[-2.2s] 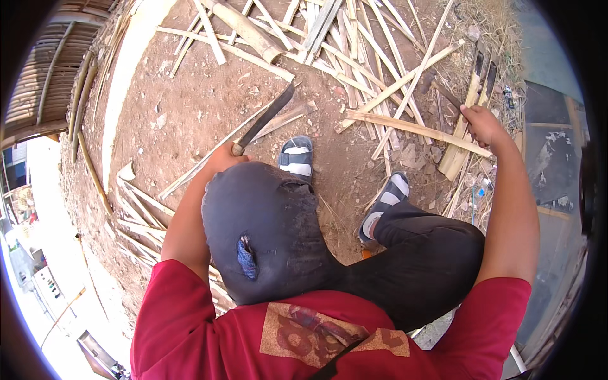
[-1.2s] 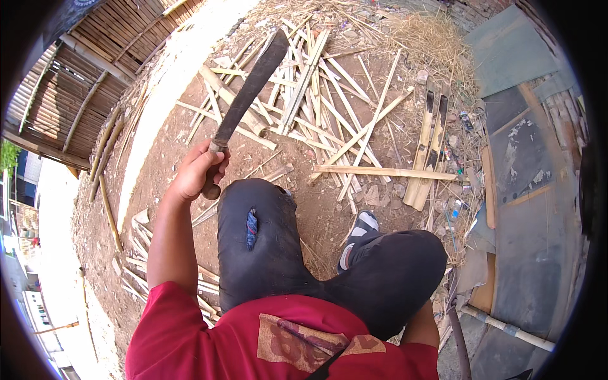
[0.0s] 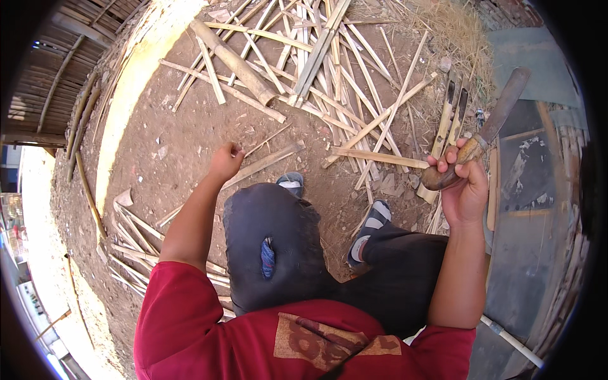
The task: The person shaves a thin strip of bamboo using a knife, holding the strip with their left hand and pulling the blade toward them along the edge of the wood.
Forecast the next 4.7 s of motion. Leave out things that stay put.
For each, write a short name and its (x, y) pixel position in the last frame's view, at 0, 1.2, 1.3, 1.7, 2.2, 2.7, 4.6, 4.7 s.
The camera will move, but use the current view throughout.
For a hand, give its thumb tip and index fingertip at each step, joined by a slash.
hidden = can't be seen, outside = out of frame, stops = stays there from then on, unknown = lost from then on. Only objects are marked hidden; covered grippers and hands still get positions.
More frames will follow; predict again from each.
machete with wooden handle: (489, 128) (457, 114) (464, 110) (416, 58) (399, 98) (392, 85) (378, 103) (379, 103)
long flat bamboo strip: (237, 177) (239, 141) (239, 128) (391, 53) (422, 106) (389, 87) (375, 96) (375, 101)
left hand: (245, 153)/(238, 151) (219, 169)/(211, 157) (221, 158)/(211, 145) (340, 88)/(320, 106) (374, 154)/(360, 137) (352, 137)/(334, 122) (341, 143)/(323, 124) (339, 146)/(322, 127)
right hand: (460, 167)/(460, 143) (441, 176)/(437, 157) (436, 169)/(439, 158) (437, 154)/(452, 124) (440, 159)/(451, 145) (440, 143)/(448, 131) (439, 146)/(443, 132) (443, 143)/(447, 130)

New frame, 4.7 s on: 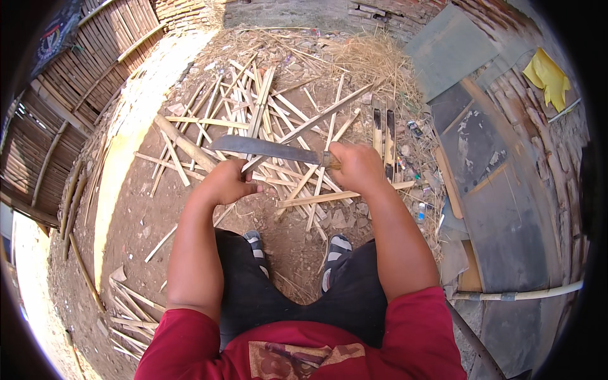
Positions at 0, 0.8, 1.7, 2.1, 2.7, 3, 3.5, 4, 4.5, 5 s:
machete with wooden handle: (280, 151) (308, 128) (255, 170) (283, 125) (255, 165) (288, 120) (296, 124) (313, 105) (298, 144) (285, 156)
long flat bamboo strip: (271, 150) (272, 154) (231, 182) (226, 181) (230, 192) (224, 186) (225, 194) (201, 186) (196, 225) (187, 236)
left hand: (257, 190)/(242, 181) (257, 192)/(242, 182) (194, 244)/(192, 266) (190, 246)/(191, 267) (192, 249)/(194, 270) (191, 250)/(192, 271) (190, 252)/(193, 270) (171, 240)/(176, 260) (197, 235)/(194, 234) (179, 248)/(180, 237)
right hand: (343, 160)/(344, 149) (354, 162)/(354, 146) (322, 179)/(319, 167) (336, 164)/(339, 152) (324, 172)/(325, 158) (336, 164)/(340, 154) (345, 164)/(344, 149) (340, 158)/(346, 136) (319, 176)/(325, 160) (309, 183)/(313, 170)

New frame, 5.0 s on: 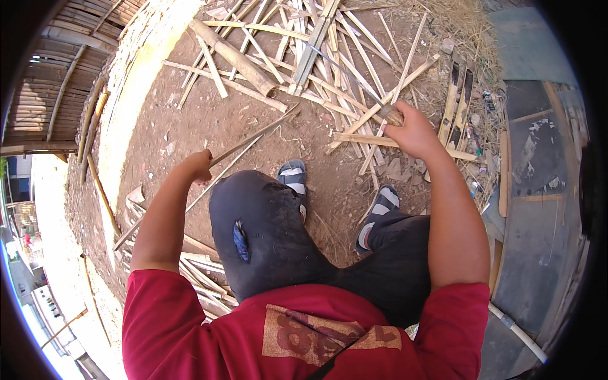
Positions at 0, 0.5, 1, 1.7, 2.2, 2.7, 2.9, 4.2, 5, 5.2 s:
machete with wooden handle: (361, 85) (345, 84) (317, 82) (450, 52) (499, 83) (534, 89) (535, 93) (365, 73) (431, 31) (331, 116)
long flat bamboo strip: (217, 161) (188, 144) (203, 104) outside (518, 41) (524, 47) outside (450, 36) (388, 57) (397, 51)
left hand: (206, 175)/(207, 161) (183, 148)/(178, 144) (199, 111)/(175, 103) (396, 172)/(378, 118) (400, 135)/(385, 115) (386, 116)/(361, 96) (347, 106)/(330, 100) (289, 140)/(265, 129) (240, 193)/(219, 188) (244, 190)/(223, 185)
right hand: (385, 127)/(391, 111) (379, 128)/(382, 108) (367, 147)/(363, 115) (414, 96)/(413, 78) (456, 95)/(454, 77) (496, 96)/(488, 94) (500, 103)/(501, 104) (440, 121)/(445, 101) (457, 114)/(464, 99) (418, 137)/(425, 125)

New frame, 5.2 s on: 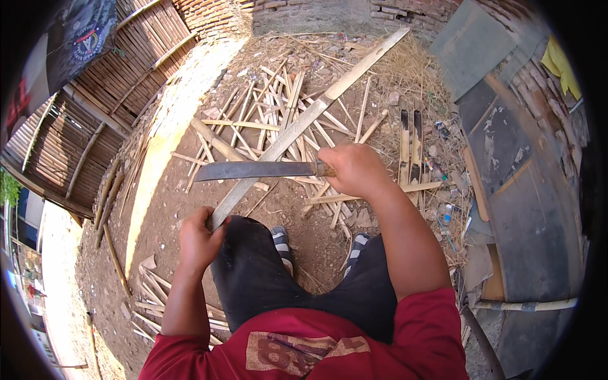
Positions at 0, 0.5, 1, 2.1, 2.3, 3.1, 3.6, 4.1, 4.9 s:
machete with wooden handle: (271, 169) (265, 188) (263, 180) (296, 127) (327, 98) (331, 104) (314, 112) (329, 101) (319, 106)
long flat bamboo strip: (306, 120) (323, 125) (317, 120) (300, 135) (296, 133) (285, 154) (278, 160) (274, 164) (272, 169)
left hand: (225, 220)/(213, 217) (235, 218)/(222, 212) (234, 221)/(222, 214) (213, 229)/(203, 227) (206, 233)/(197, 232) (192, 250)/(182, 246) (185, 257)/(177, 251) (177, 262)/(170, 252) (173, 266)/(166, 254)
right hand: (333, 169)/(334, 159) (323, 180)/(323, 168) (326, 178)/(322, 159) (352, 154)/(353, 138) (362, 145)/(365, 131) (364, 147)/(365, 131) (358, 153)/(357, 136) (362, 145)/(364, 126) (365, 148)/(365, 131)

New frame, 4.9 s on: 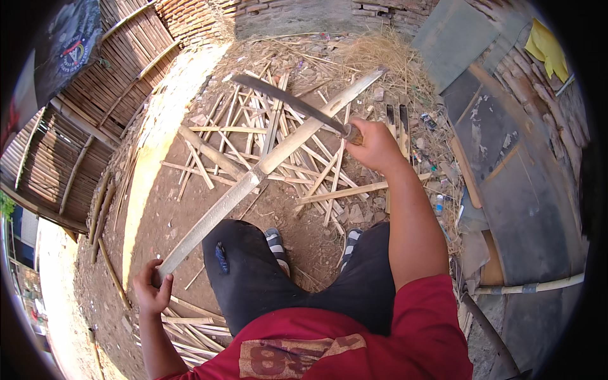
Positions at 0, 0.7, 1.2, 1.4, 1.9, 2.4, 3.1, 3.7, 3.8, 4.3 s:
machete with wooden handle: (301, 106) (322, 92) (304, 107) (259, 164) (256, 177) (279, 144) (308, 108) (278, 143) (283, 137) (278, 133)
long flat bamboo strip: (259, 172) (263, 164) (268, 154) (269, 151) (274, 156) (272, 162) (267, 159) (262, 159) (264, 160) (259, 158)
left hand: (169, 275)/(161, 263) (178, 270)/(171, 259) (189, 263)/(182, 256) (191, 261)/(183, 253) (193, 259)/(183, 249) (184, 264)/(171, 252) (167, 256)/(150, 246) (163, 258)/(146, 249) (162, 258)/(145, 249) (165, 263)/(147, 250)
right hand: (350, 144)/(348, 127) (349, 142)/(351, 125) (343, 149)/(344, 133) (320, 169)/(314, 148) (319, 175)/(314, 159) (340, 155)/(340, 139) (347, 152)/(348, 136) (339, 165)/(335, 145) (344, 159)/(341, 141) (337, 153)/(336, 137)

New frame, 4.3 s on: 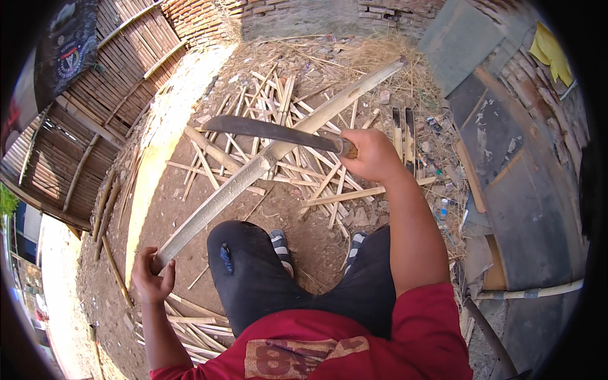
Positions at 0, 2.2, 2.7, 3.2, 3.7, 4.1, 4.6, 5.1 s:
machete with wooden handle: (285, 135) (398, 78) (289, 120) (295, 115) (295, 112) (304, 100) (323, 100) (340, 91)
long flat bamboo strip: (266, 160) (276, 137) (273, 140) (272, 144) (275, 141) (268, 130) (273, 133) (279, 135)
left hand: (170, 262)/(152, 249) (197, 250)/(195, 259) (180, 252)/(171, 252) (180, 252)/(170, 251) (188, 250)/(181, 251) stops
right hand: (343, 156)/(343, 141) (359, 111)/(360, 115) (340, 148)/(344, 133) (341, 149)/(346, 132) (332, 159)/(340, 138) (328, 151)/(338, 144) (333, 155)/(342, 150) (340, 150)/(349, 146)

